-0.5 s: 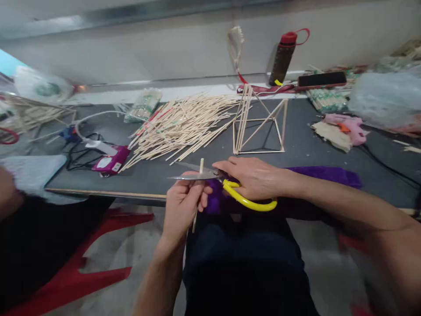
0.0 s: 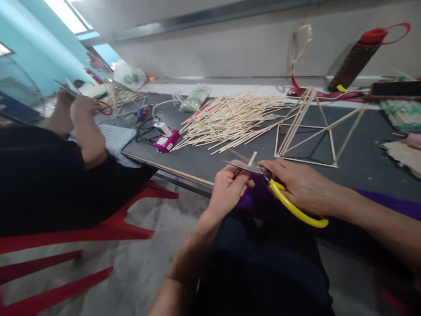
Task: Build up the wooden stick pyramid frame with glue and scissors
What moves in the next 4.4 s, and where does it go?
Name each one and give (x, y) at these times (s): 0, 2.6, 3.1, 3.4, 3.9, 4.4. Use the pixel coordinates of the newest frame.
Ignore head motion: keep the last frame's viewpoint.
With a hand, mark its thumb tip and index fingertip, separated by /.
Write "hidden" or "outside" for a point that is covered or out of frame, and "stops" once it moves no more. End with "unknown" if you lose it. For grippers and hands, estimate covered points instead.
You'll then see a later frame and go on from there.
yellow and red handled scissors: (271, 178) (258, 173) (256, 175) (255, 177) (260, 175) (266, 179)
thin wooden stick: (249, 167) hidden hidden hidden (238, 161) (244, 165)
right hand: (268, 185)/(258, 172) (269, 188)/(268, 170) (265, 193)/(264, 169) (261, 196)/(264, 172) (262, 193)/(266, 170) (265, 216)/(270, 173)

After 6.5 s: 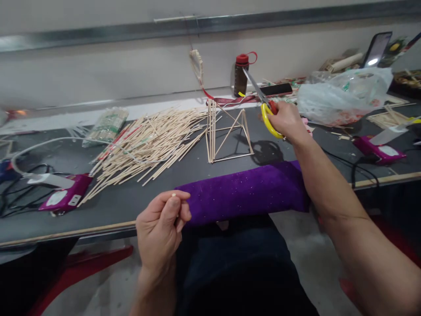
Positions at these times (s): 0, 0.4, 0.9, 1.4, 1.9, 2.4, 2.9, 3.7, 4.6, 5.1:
yellow and red handled scissors: (266, 105) (264, 127) (259, 126) (271, 97) (268, 124) (263, 135) stops
thin wooden stick: (174, 197) (196, 199) (199, 198) (197, 198) (198, 201) (208, 184) (219, 152) (230, 92) (216, 128) (217, 129)
left hand: (178, 194)/(186, 195) (196, 200)/(206, 202) (202, 198)/(208, 200) (203, 198)/(206, 199) (203, 200)/(205, 201) (212, 185)/(216, 175) (219, 169)/(217, 165) (203, 139)/(200, 137) (216, 155)/(217, 150) (216, 155)/(217, 149)
right hand: (261, 115)/(268, 117) (261, 129)/(271, 132) (260, 130)/(266, 128) (274, 104)/(277, 107) (272, 128)/(278, 129) (251, 123)/(252, 130) (218, 123)/(222, 137) (233, 59)/(242, 61) (216, 106)/(216, 106) (215, 108)/(217, 108)

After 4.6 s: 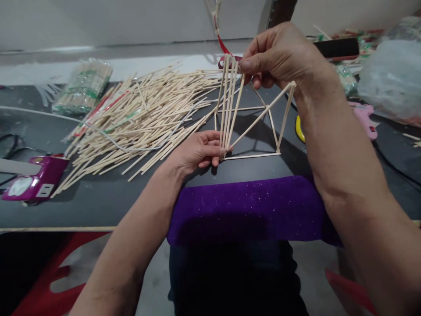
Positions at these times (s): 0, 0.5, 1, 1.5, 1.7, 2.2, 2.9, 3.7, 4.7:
right hand: (240, 69)/(242, 69) (237, 73)/(243, 73) (235, 75)/(240, 74) (241, 72)/(241, 71) (239, 73)/(238, 69) (237, 70)/(235, 66) (246, 80)/(244, 79) (234, 74)/(233, 71) (228, 69)/(236, 69)

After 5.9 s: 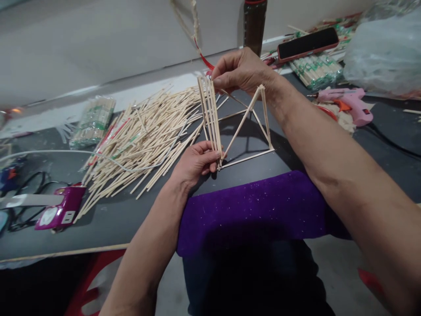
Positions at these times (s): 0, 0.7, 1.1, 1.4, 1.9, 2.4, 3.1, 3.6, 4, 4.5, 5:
thin wooden stick: (216, 118) (213, 120) (211, 121) (211, 124) (211, 124) (210, 123) (214, 127) stops
pink hot glue gun: (349, 102) (349, 102) (349, 102) (349, 102) (349, 102) (349, 102) (349, 102) (350, 97) (376, 69) hidden (281, 52)
left hand: (225, 155)/(222, 155) (219, 157)/(218, 156) (217, 159)/(216, 157) (216, 161)/(214, 159) (217, 160)/(213, 158) (214, 159)/(212, 159) (217, 164)/(213, 164) (216, 163)/(214, 161) (217, 163)/(214, 162) stops
right hand: (215, 86)/(214, 82) (212, 88)/(212, 86) (212, 91)/(211, 88) (215, 93)/(214, 88) (215, 91)/(216, 88) (217, 87)/(219, 88) (367, 106)/(360, 107) (351, 110)/(356, 112) (357, 89)/(364, 93) outside (281, 47)/(275, 75)

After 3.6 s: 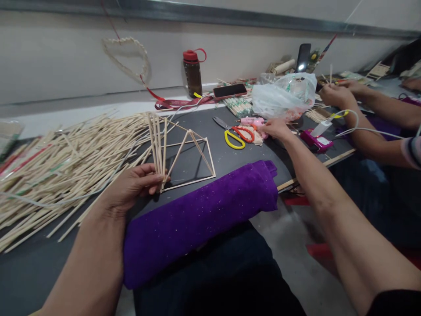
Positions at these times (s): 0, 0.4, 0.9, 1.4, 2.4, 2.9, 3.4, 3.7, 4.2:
pink hot glue gun: (255, 124) (257, 110) (209, 54) (193, 103) (186, 110) stops
right hand: (261, 131)/(264, 132) (257, 120)/(261, 122) (212, 78)/(209, 75) (199, 99)/(202, 112) (189, 107)/(199, 122) stops

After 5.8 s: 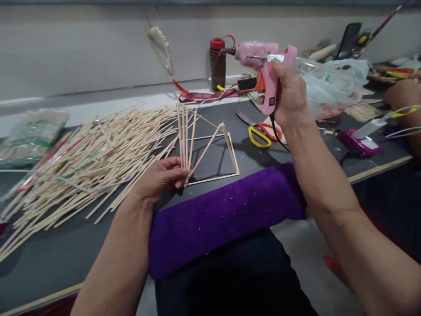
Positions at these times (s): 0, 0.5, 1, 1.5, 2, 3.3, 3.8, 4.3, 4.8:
pink hot glue gun: (264, 60) (270, 118) (269, 121) (269, 123) (268, 127) stops
right hand: (270, 63)/(266, 72) (269, 116)/(272, 119) unknown

